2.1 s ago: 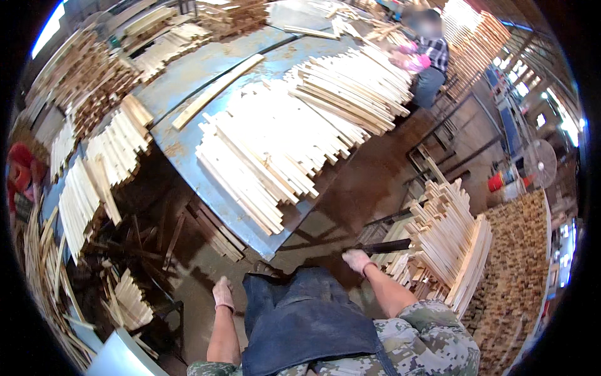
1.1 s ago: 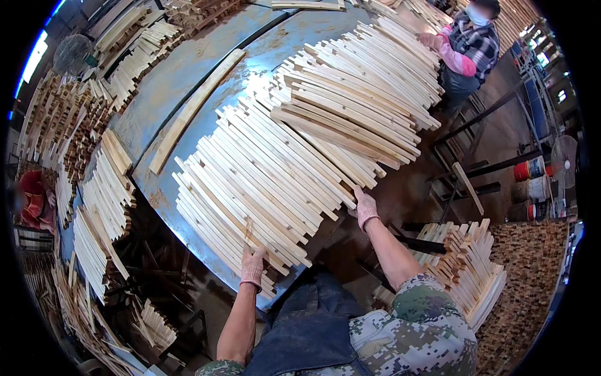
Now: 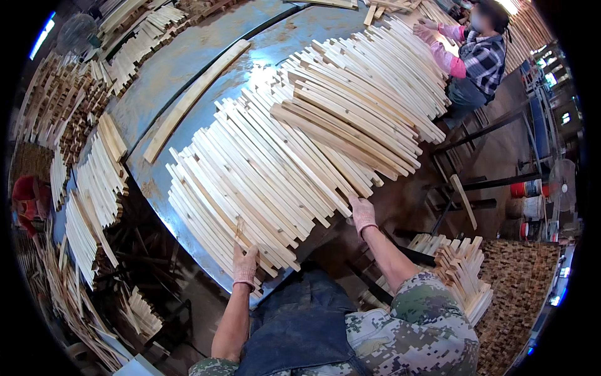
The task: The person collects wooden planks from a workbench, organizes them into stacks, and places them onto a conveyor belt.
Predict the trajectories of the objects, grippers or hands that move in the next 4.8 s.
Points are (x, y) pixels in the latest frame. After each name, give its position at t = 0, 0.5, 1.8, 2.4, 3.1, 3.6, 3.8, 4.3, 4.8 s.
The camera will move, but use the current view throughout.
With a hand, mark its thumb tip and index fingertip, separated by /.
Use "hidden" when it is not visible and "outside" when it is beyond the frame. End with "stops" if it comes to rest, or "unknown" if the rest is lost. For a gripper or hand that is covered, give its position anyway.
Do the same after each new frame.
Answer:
bundle of pale wooden planks: (265, 179) (265, 179) (265, 179) (260, 180) (259, 184) (260, 185) (260, 186) (260, 188) (285, 230)
left hand: (254, 247)/(244, 241) (257, 245)/(248, 241) (313, 207)/(301, 205) (231, 237)/(219, 237) (245, 232)/(236, 229) (246, 231)/(234, 230) (249, 227)/(239, 227) (234, 222)/(220, 222) (272, 279)/(252, 276)
right hand: (351, 192)/(348, 201) (354, 187)/(347, 199) (331, 189)/(331, 165) (331, 186)/(331, 157) (305, 184)/(314, 154) (308, 183)/(318, 150) (302, 177)/(313, 145) (293, 182)/(305, 153) (326, 235)/(338, 204)

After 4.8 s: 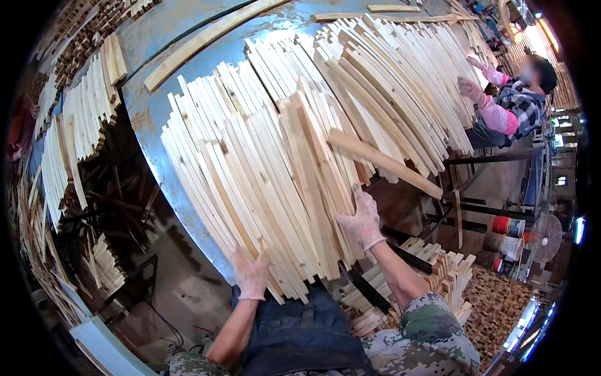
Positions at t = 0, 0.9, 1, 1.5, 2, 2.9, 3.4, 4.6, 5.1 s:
bundle of pale wooden planks: (284, 199) (286, 196) (287, 196) (289, 199) (288, 203) (288, 201) (293, 200) (263, 202) (140, 369)
tan wooden plank: (385, 163) (385, 163) (385, 163) (353, 161) (355, 158) (344, 161) (350, 185) hidden hidden
left hand: (265, 253)/(241, 246) (269, 256)/(242, 252) (267, 254)/(242, 251) (268, 272)/(261, 266) (266, 262)/(264, 261) (262, 257)/(263, 251) (268, 257)/(268, 252) (273, 283)/(263, 272) outside
right hand: (337, 215)/(356, 183) (357, 152)/(353, 145) (355, 156)/(353, 148) (349, 196)/(354, 184) (346, 189)/(352, 180) (348, 194)/(345, 185) (346, 192)/(344, 184) (342, 169)/(334, 169) (135, 317)/(141, 301)

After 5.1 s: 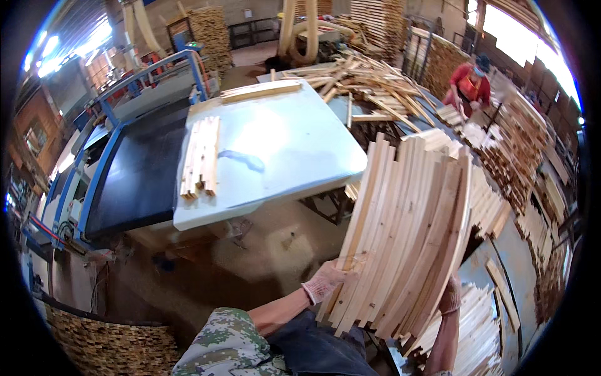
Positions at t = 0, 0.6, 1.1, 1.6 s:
bundle of pale wooden planks: (406, 235) (279, 158) (265, 136) (268, 132)
tan wooden plank: hidden (338, 175) (314, 148) (317, 147)
left hand: (357, 272)/(360, 263) (249, 185)/(255, 189) (240, 149)/(234, 157) (264, 138)/(245, 132)
right hand: (449, 268)/(440, 266) (321, 157)/(322, 167) (295, 136)/(302, 141) (297, 131)/(312, 129)

